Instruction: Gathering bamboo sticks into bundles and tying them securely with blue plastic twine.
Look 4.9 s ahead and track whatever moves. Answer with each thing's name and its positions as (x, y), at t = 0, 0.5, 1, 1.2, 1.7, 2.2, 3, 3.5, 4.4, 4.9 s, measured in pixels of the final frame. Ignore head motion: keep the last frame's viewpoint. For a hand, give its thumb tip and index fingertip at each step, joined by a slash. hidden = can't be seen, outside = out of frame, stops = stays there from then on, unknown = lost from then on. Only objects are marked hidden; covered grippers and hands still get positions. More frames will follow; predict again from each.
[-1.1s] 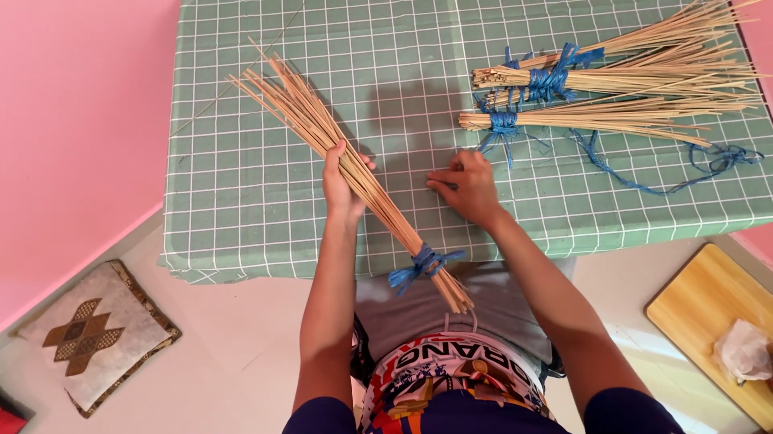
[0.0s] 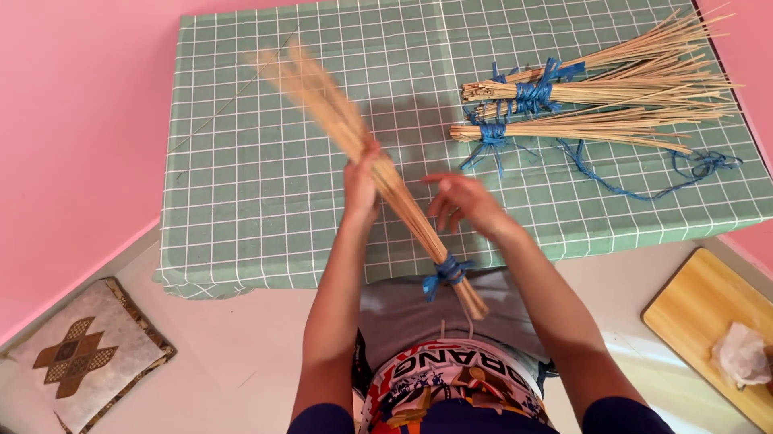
bundle of bamboo sticks: (379, 175) (474, 126) (523, 154) (523, 164) (540, 120) (345, 133) (350, 178) (342, 176) (379, 174) (365, 148)
blue plastic twine: (449, 271) (433, 227) (390, 173) (385, 187) (404, 193) (480, 227) (558, 134) (610, 141) (583, 176) (583, 176)
left hand: (378, 148)/(379, 151) (427, 183)/(430, 160) (398, 205)/(390, 169) (408, 180)/(404, 166) (378, 200)/(378, 153) (376, 153)/(373, 105) (303, 170)/(303, 183) (299, 170)/(301, 185) (371, 153)/(380, 162) (359, 138)/(355, 134)
right hand: (442, 181)/(423, 178) (458, 133)/(454, 135) (482, 137)/(483, 144) (491, 138)/(472, 164) (493, 103)/(488, 127) (398, 188)/(397, 162) (482, 162)/(484, 162) (548, 138)/(548, 134) (456, 182)/(459, 176) (448, 161)/(455, 135)

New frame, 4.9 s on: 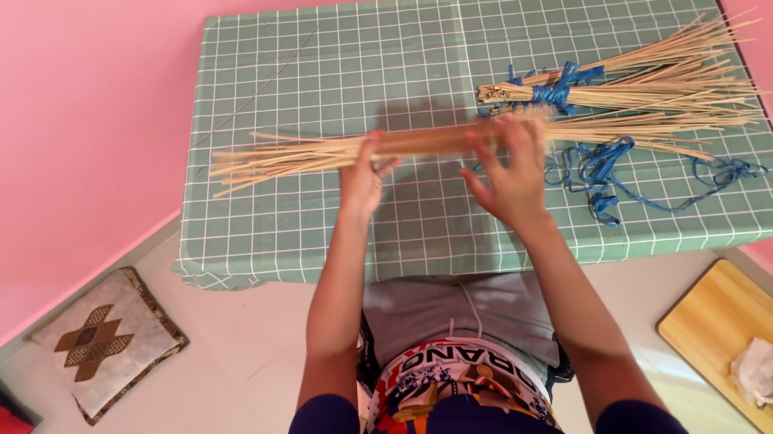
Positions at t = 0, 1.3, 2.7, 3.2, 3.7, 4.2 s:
bundle of bamboo sticks: (382, 146) (358, 98) stops
bamboo stick bundle tied with blue twine: (599, 128) (599, 128) (539, 133) (426, 143) (366, 177) (341, 194)
left hand: (375, 137)/(371, 133) (360, 91)/(379, 121) (376, 166)/(400, 172) (396, 150)/(434, 133) (363, 155)/(369, 185) (372, 170)/(379, 200)
right hand: (463, 161)/(471, 135) (473, 204)/(478, 192) (487, 142)/(485, 145) (433, 197)/(422, 203) (420, 238)/(439, 173) (507, 156)/(509, 183)

